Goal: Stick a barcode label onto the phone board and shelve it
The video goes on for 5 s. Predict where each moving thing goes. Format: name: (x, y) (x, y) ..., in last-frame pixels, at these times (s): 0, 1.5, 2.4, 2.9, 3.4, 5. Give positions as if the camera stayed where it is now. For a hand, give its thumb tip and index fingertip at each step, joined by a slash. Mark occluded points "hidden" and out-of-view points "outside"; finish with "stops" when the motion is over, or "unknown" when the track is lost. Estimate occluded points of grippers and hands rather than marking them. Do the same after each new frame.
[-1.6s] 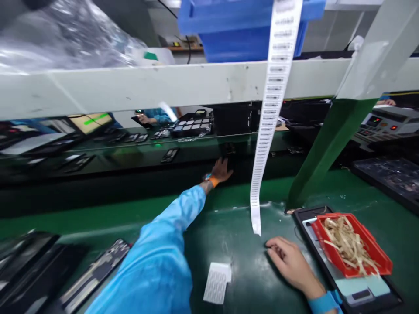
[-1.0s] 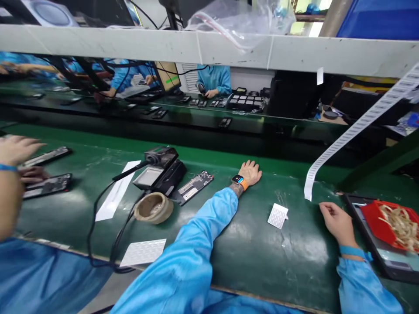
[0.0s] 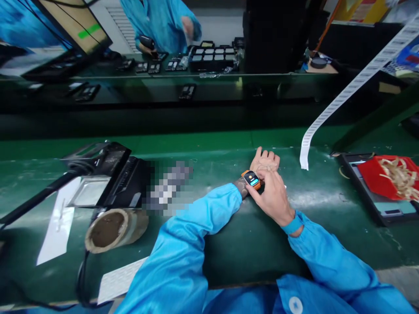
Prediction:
left hand: (271, 161)/(274, 161) (275, 162)/(274, 160) (285, 171)/(285, 168) (283, 169)/(284, 167) (281, 167)/(284, 169) (242, 165)/(241, 159)
right hand: (249, 184)/(254, 175) (288, 183)/(287, 179) (259, 193)/(260, 170) (259, 194)/(260, 177) (253, 188)/(258, 176) (290, 178)/(290, 176)

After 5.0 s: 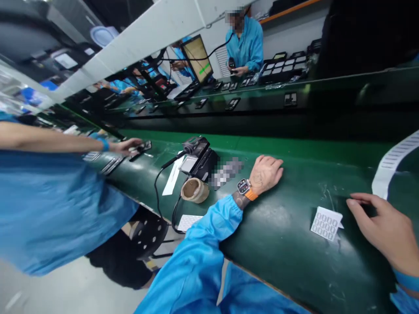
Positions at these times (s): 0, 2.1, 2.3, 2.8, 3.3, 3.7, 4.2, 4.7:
black phone board with silver panel: (227, 173) (243, 162) (302, 170) (350, 206) (349, 212) (345, 199) (341, 208) (343, 200)
left hand: (289, 171)/(289, 165) (250, 170)/(242, 158) (307, 183)/(299, 158) (354, 191)/(357, 182) (349, 210)/(361, 197) (354, 176)/(363, 188) (348, 171)/(375, 201) (336, 160)/(363, 192)

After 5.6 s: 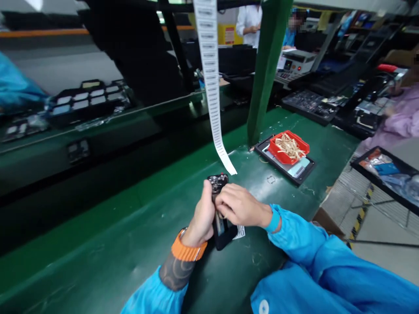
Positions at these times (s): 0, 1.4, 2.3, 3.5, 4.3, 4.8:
black phone board with silver panel: (221, 211) (164, 241) (128, 242) (114, 242) (177, 235) (127, 166)
small white barcode label: hidden (226, 174) (212, 214) hidden hidden hidden
left hand: (208, 178)/(227, 185) (180, 173)/(229, 176) (171, 181)/(184, 183) (150, 176)/(176, 183) (189, 208)/(195, 196) unknown
right hand: (214, 210)/(218, 217) (234, 176)/(227, 178) (206, 215)/(216, 213) (208, 197)/(207, 192) (219, 194)/(219, 186) unknown

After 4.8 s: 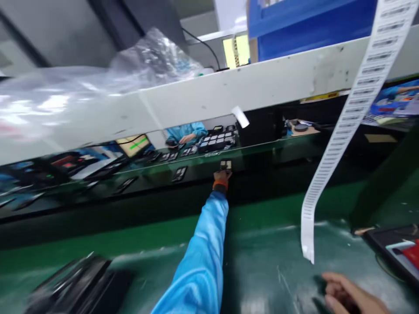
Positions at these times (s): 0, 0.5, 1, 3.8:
black phone board with silver panel: (232, 210) (222, 170) stops

